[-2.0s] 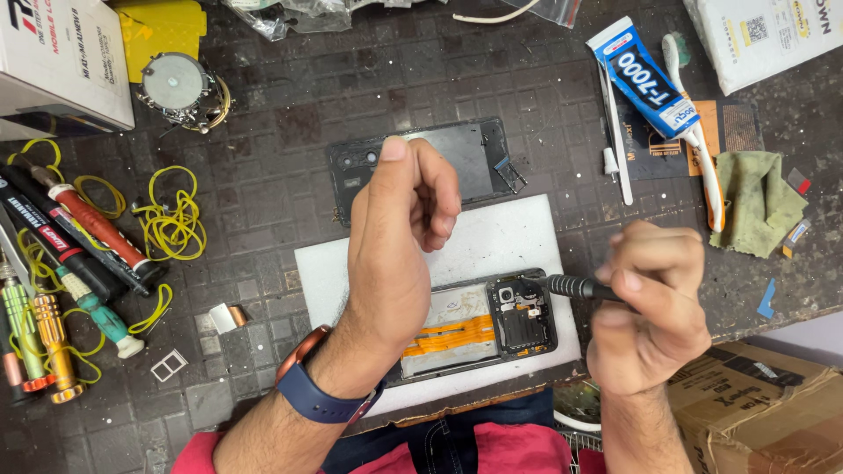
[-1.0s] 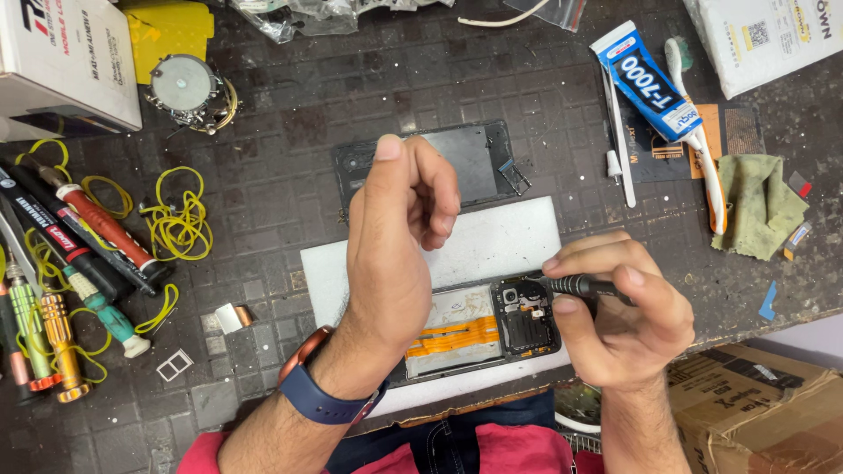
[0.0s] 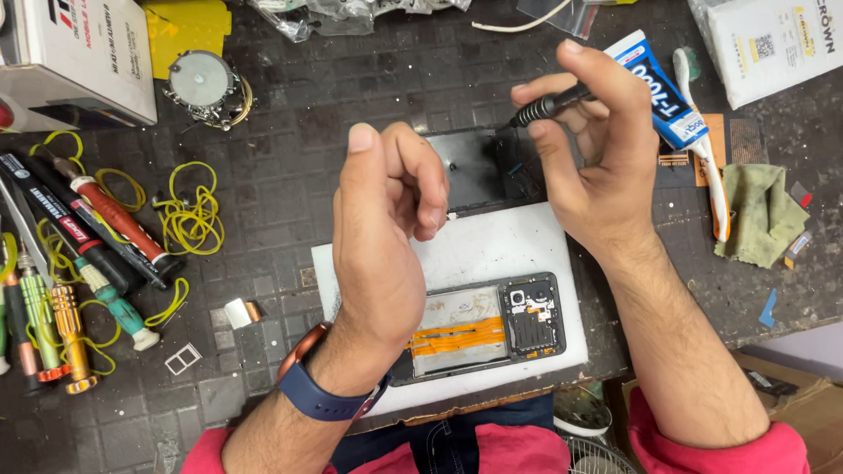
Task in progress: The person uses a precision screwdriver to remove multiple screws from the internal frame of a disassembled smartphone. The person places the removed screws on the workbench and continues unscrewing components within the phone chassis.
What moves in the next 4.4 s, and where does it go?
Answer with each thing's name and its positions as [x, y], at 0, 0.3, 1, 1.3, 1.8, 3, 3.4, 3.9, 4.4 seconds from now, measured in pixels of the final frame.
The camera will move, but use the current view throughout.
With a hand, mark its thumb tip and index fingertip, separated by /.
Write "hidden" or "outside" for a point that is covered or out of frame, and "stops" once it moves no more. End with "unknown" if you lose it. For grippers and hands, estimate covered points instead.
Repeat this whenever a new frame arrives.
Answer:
dark metal precision screwdriver: [556, 103] [555, 101] [616, 107] [583, 187] [483, 309] [448, 365] [410, 398] [444, 372] [423, 381]
left hand: [350, 131]/[427, 200] [340, 128]/[421, 203] [322, 109]/[405, 177] [314, 102]/[392, 160] [337, 97]/[401, 141] [332, 100]/[413, 155] stops
right hand: [537, 120]/[573, 65] [537, 117]/[588, 61] [578, 123]/[697, 46] [542, 227]/[636, 99] [446, 338]/[495, 255] [420, 364]/[454, 339] outside/[359, 431] [475, 402]/[400, 373] [459, 410]/[385, 398]

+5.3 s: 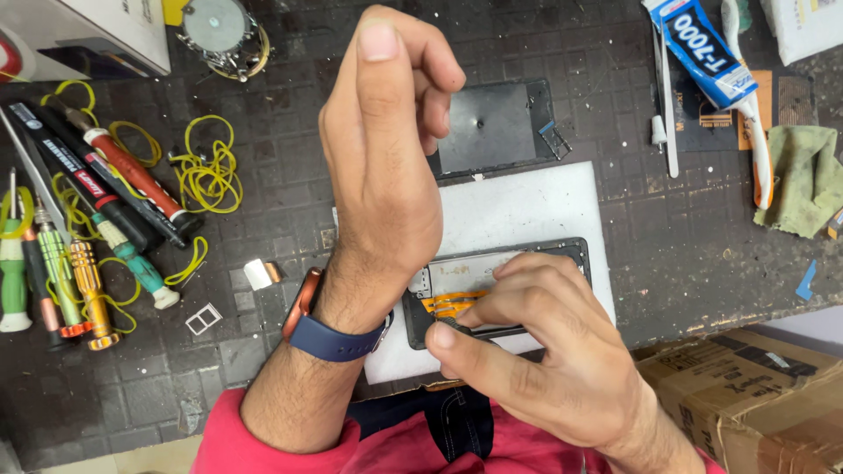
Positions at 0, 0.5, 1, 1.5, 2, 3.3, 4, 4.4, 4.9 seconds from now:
dark metal precision screwdriver: [456, 328] [455, 345] [559, 271] [584, 273] [638, 220] [628, 53] [650, 167] [564, 225] [585, 231]
open smartphone chassis with orange flex cables: [490, 287] [490, 287] [490, 287] [534, 301] stops
white foam pad: [474, 245] [474, 245] [474, 245] [507, 253] [517, 248] stops
left hand: [366, 29]/[445, 99] [363, 33]/[443, 106] [378, 33]/[452, 107] [377, 43]/[449, 110] [395, 54]/[460, 123] [457, 83]/[481, 145] [469, 115]/[487, 141] [494, 301]/[469, 264] [486, 399]/[441, 288]
right hand: [447, 357]/[433, 325] [446, 369]/[421, 351] [528, 335]/[561, 227] [574, 337]/[559, 238] [626, 230]/[607, 180] [609, 62]/[640, 41] [635, 177]/[702, 110] [554, 239]/[606, 171] [576, 241]/[625, 180]

